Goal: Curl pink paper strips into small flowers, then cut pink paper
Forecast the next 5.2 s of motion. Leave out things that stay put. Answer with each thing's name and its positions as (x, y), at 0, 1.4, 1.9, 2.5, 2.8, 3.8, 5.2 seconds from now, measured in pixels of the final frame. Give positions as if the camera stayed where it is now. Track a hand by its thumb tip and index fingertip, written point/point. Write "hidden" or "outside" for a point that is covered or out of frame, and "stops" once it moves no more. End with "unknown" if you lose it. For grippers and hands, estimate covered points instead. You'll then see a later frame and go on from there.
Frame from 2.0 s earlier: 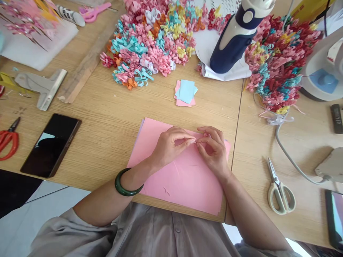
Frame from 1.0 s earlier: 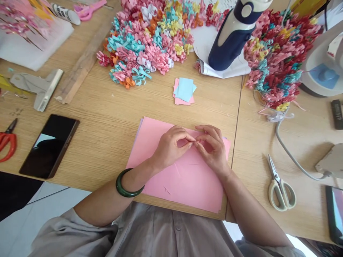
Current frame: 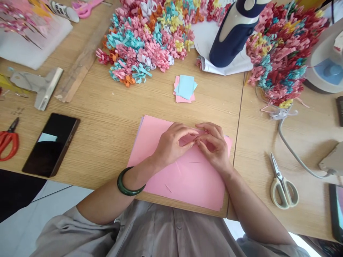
thin pink paper strip: (197, 138) (198, 139) (197, 137) (197, 140) (199, 135) (191, 133) (194, 133)
left hand: (195, 140)/(198, 135) (199, 140)/(197, 145) (195, 139)/(194, 140) (195, 141)/(195, 144) (196, 138)/(198, 137) (195, 139)/(196, 135) (198, 139)/(195, 144)

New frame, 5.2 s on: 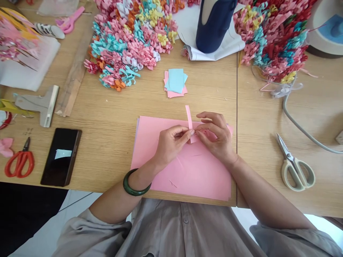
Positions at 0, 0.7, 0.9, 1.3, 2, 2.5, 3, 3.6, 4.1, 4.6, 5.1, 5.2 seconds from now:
thin pink paper strip: (190, 125) (191, 127) (190, 127) (189, 124) (191, 120) (192, 122) (201, 124) (195, 140) (195, 128) (194, 128) (193, 134) (194, 133)
left hand: (194, 131)/(193, 136) (195, 131)/(193, 139) (195, 132)/(192, 137) (194, 133)/(194, 133) (194, 135)/(191, 116) (194, 136)/(188, 117) (197, 134)/(194, 119) (193, 132)/(190, 134) (191, 131)/(193, 131) (190, 128)/(193, 123) (194, 133)/(194, 137) (195, 132)/(195, 138)
right hand: (196, 131)/(195, 131) (196, 131)/(197, 133) (195, 131)/(196, 133) (196, 130)/(194, 132) (193, 132)/(195, 133) (198, 129)/(194, 132) (197, 131)/(198, 134) (197, 134)/(197, 133) (200, 131)/(198, 132) (203, 134)/(200, 137) (197, 134)/(198, 137) (196, 133)/(197, 136)

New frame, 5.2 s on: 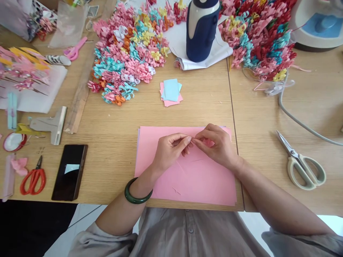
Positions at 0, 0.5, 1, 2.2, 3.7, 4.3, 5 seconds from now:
thin pink paper strip: (192, 139) (193, 139) (191, 137) (191, 141) (199, 147) (193, 140) (191, 139)
left hand: (192, 138)/(193, 144) (192, 139)/(195, 144) (188, 135)/(187, 139) (187, 138)/(187, 142) (207, 153)/(199, 146) (193, 140)/(193, 143) (190, 138)/(192, 141)
right hand: (193, 139)/(196, 141) (194, 139)/(198, 143) (193, 142)/(194, 135) (210, 129)/(202, 127) (195, 143)/(202, 150) (196, 144)/(191, 142) (192, 139)/(197, 143)

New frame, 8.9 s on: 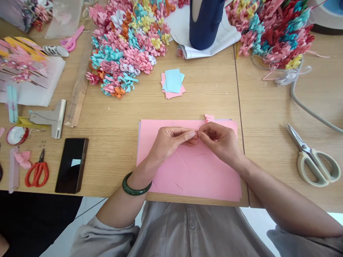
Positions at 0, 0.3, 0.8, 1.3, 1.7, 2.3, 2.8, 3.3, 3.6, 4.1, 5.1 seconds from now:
left hand: (197, 132)/(197, 132) (197, 134)/(196, 134) (196, 132)/(197, 133) (193, 132)/(194, 135) (193, 131)/(195, 133) (193, 131)/(194, 133) (191, 129)/(194, 132) (192, 130)/(193, 132) (191, 127)/(194, 129) (194, 132)/(195, 133) (196, 133)/(191, 134)

